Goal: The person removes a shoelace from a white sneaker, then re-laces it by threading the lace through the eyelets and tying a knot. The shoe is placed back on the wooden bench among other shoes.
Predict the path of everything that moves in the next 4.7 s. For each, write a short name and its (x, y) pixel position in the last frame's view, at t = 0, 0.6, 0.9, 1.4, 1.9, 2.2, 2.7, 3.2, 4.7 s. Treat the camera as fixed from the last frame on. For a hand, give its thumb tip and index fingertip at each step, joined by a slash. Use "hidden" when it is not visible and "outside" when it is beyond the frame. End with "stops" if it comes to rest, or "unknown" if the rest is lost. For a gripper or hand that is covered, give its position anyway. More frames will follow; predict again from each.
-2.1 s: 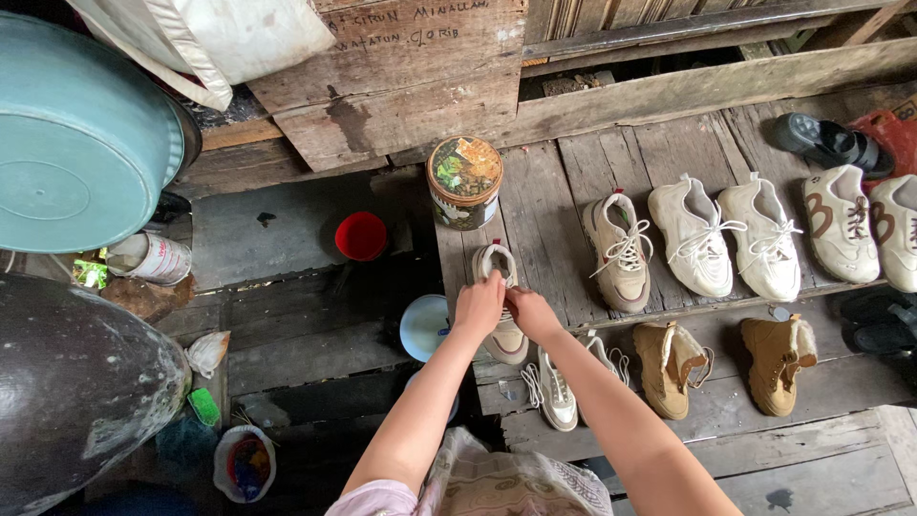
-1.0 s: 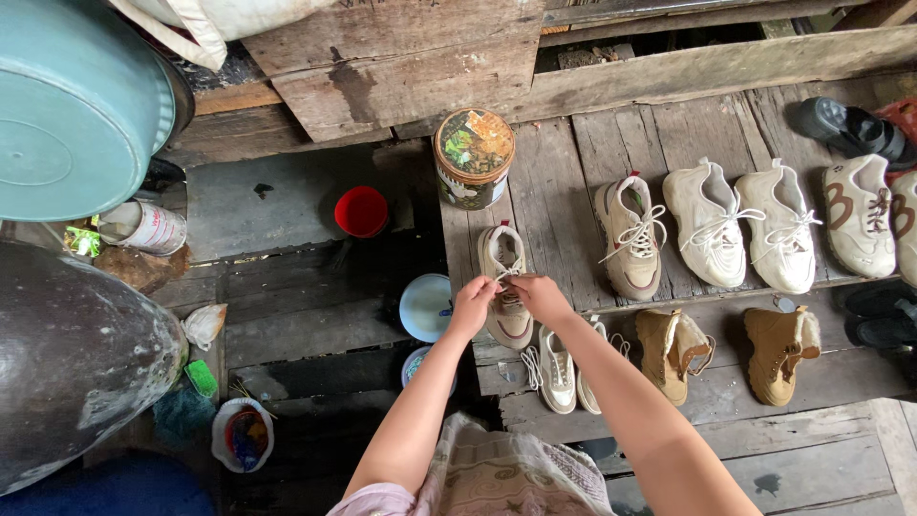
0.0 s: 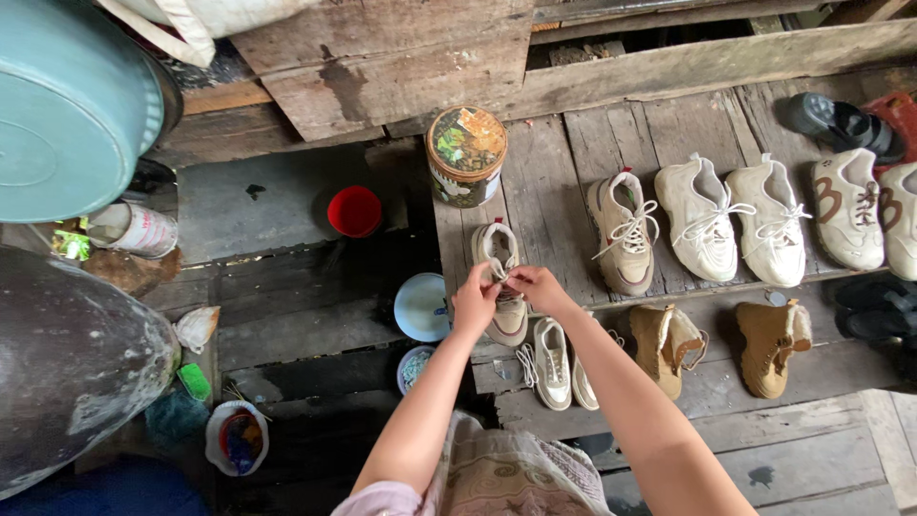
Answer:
beige sneaker with red heel tab: (502, 284) (501, 283) (502, 283) (502, 283) (497, 280) (522, 261) (576, 231) (575, 249) (575, 249)
left hand: (498, 287)/(491, 268) (501, 283)/(501, 279) (506, 285)/(504, 281) (480, 278)/(477, 286) (501, 325)/(468, 287) (519, 310)/(495, 273) (560, 278)/(548, 245) (529, 358)/(530, 341) (528, 350)/(523, 348)
right hand: (509, 281)/(508, 285) (513, 285)/(518, 286) (515, 273)/(515, 276) (553, 276)/(549, 279) (504, 337)/(523, 302) (529, 322)/(543, 294) (582, 286)/(591, 265) (608, 352)/(606, 328) (572, 364)/(564, 352)

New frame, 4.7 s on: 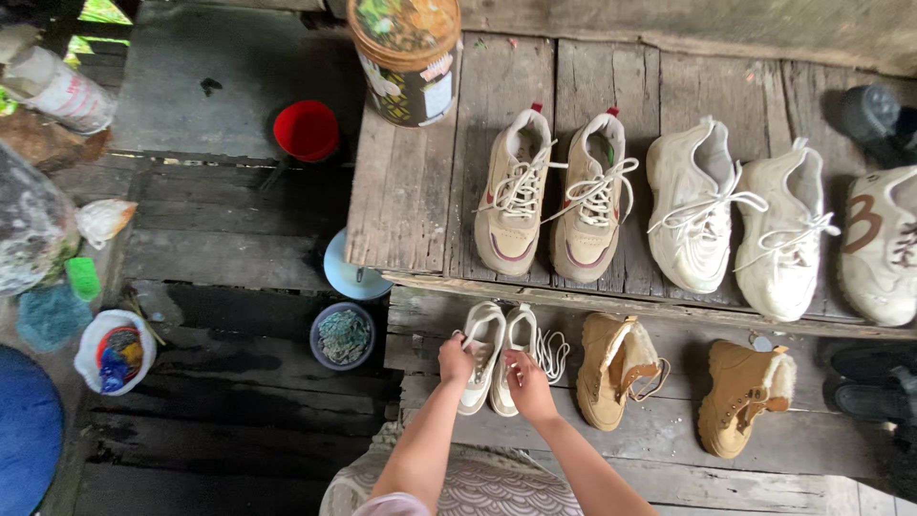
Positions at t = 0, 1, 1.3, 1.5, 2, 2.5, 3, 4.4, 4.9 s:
white sneaker with grey toe trim: (479, 357) (439, 258) (427, 248) (425, 239) (390, 235) stops
white shoelace: (464, 344) (422, 243) (419, 227) (400, 200) (446, 246) (488, 310) (511, 331) (512, 326) (536, 316)
left hand: (472, 344)/(468, 340) (428, 239)/(419, 223) (425, 225)/(418, 215) (424, 207)/(415, 197) (421, 243)/(438, 219) (467, 290)/(492, 261) (510, 333)/(527, 289) (466, 366)/(506, 302) (514, 423)/(514, 332)
right hand: (513, 371)/(506, 354) (468, 387)/(492, 331) (458, 362)/(482, 312) (456, 352)/(481, 306) (459, 327)/(480, 275) (507, 396)/(513, 364) (603, 393)/(588, 376) (497, 383)/(499, 353) (596, 331)/(560, 331)

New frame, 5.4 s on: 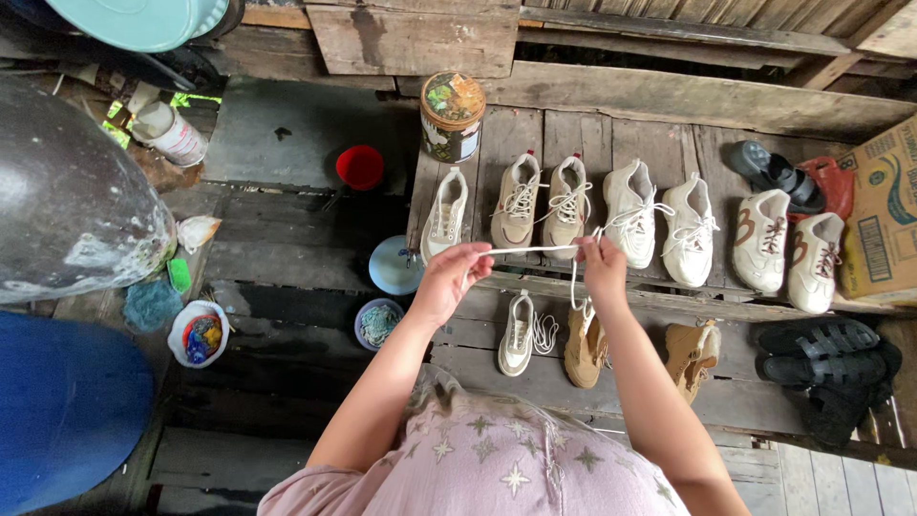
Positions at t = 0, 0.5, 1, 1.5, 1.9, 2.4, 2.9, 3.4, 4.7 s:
white shoelace: (559, 251) (521, 275) (474, 329) (459, 271) (462, 273) (468, 264) (466, 257) (459, 240) (452, 267)
left hand: (473, 254)/(488, 247) (466, 254)/(478, 247) (437, 259)/(443, 261) (443, 256)/(448, 259) (458, 254)/(457, 259) (460, 261)/(463, 262) (455, 260)/(455, 258) (451, 233)/(452, 236) (447, 255)/(445, 255)
right hand: (587, 241)/(575, 244) (549, 274)/(547, 281) (521, 275)/(518, 270) (478, 262)/(481, 262) (473, 261)/(476, 262) (473, 263)/(473, 257) (471, 257)/(470, 239) (462, 248)/(461, 229) (461, 268)/(456, 266)

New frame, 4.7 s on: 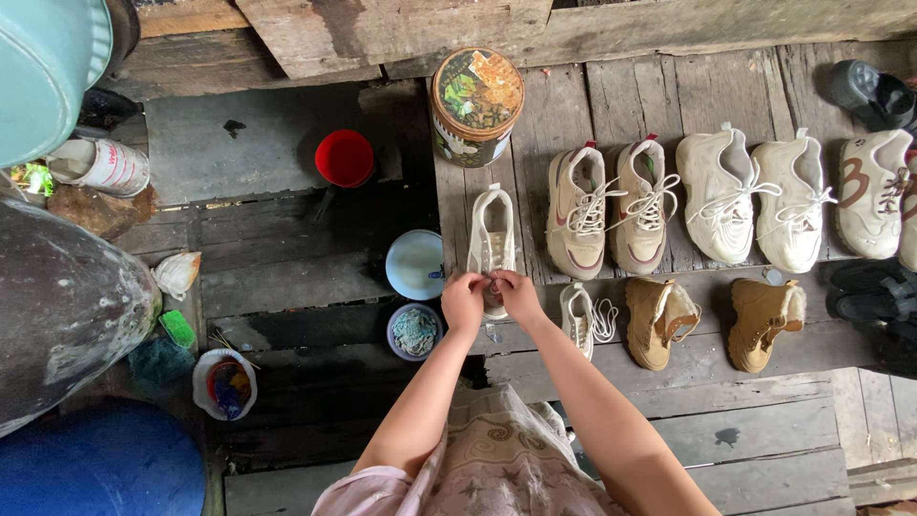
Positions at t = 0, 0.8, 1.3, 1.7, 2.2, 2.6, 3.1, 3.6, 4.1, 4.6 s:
white shoelace: (490, 287) (501, 288) (505, 284) (503, 281) (508, 275) (508, 270) (489, 273) (500, 276) (513, 275) (512, 282)
left hand: (484, 279)/(481, 280) (481, 279)/(483, 275) (485, 276)/(490, 275) (490, 276)/(493, 274) (503, 272)/(505, 266) (504, 265)/(505, 258) (476, 259)/(478, 256) (492, 270)/(490, 265) (509, 270)/(508, 265) (505, 265)/(506, 260)
right hand: (498, 281)/(490, 276) (513, 290)/(509, 281) (518, 288)/(512, 279) (520, 287)/(515, 276) (510, 277)/(513, 273) (507, 273)/(509, 264) (484, 306)/(473, 285) (505, 283)/(505, 276) (511, 288)/(517, 263) (516, 297)/(520, 298)

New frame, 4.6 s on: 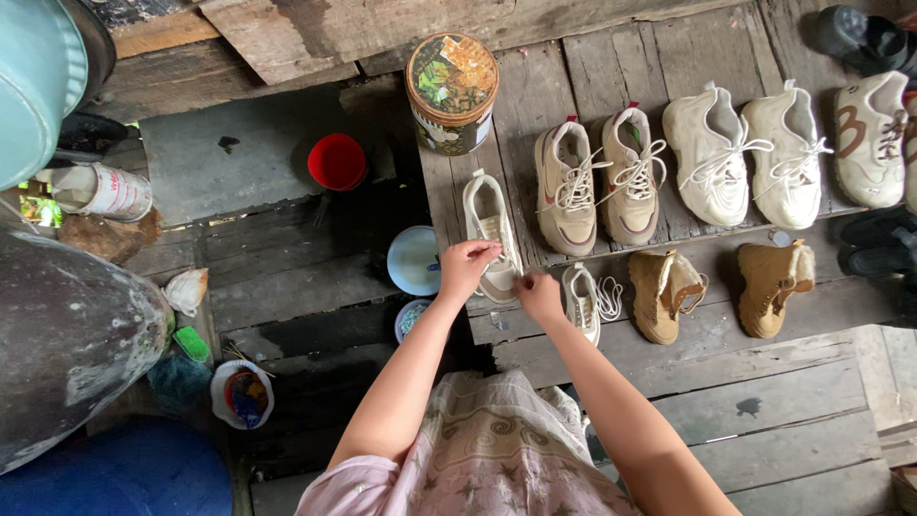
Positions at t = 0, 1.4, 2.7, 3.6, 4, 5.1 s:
white shoelace: (509, 267) (509, 247) (511, 188) (507, 216) (496, 199) (495, 200)
left hand: (498, 249)/(498, 245) (505, 240)/(502, 231) (510, 248)/(504, 232) (500, 232)/(502, 247) (495, 182)/(491, 198) (501, 211)/(481, 164)
right hand: (515, 282)/(519, 283) (506, 246)/(506, 242) (533, 136)/(534, 147) (502, 293)/(529, 274) (498, 282)/(525, 275) (504, 215)/(514, 192)

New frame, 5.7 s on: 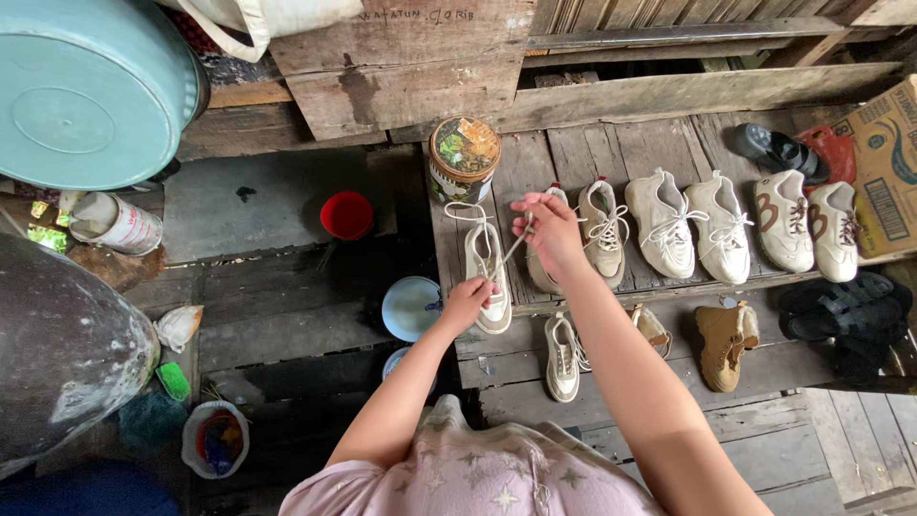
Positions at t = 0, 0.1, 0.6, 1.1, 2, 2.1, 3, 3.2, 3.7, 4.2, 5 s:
white shoelace: (499, 254) (511, 258) (510, 252) (465, 260) (480, 271) (481, 273) (482, 269) (496, 278) (529, 258) (523, 260) (508, 268)
left hand: (491, 284)/(494, 294) (488, 293)/(492, 303) (497, 269)/(512, 259) (446, 246)/(452, 247) (497, 294)/(497, 296) (497, 296)/(498, 297) (507, 294)/(509, 287) (509, 300)/(502, 277) (525, 267)/(527, 265) (502, 259)/(511, 236) (498, 229)/(499, 220)
right hand: (532, 203)/(529, 200) (541, 201)/(538, 195) (539, 257)/(544, 246) (529, 284)/(534, 265) (501, 300)/(510, 300) (505, 299)/(510, 298) (520, 293)/(518, 294) (533, 279)/(528, 281) (591, 252)/(585, 254) (580, 260)/(569, 256) (546, 282)/(559, 248)

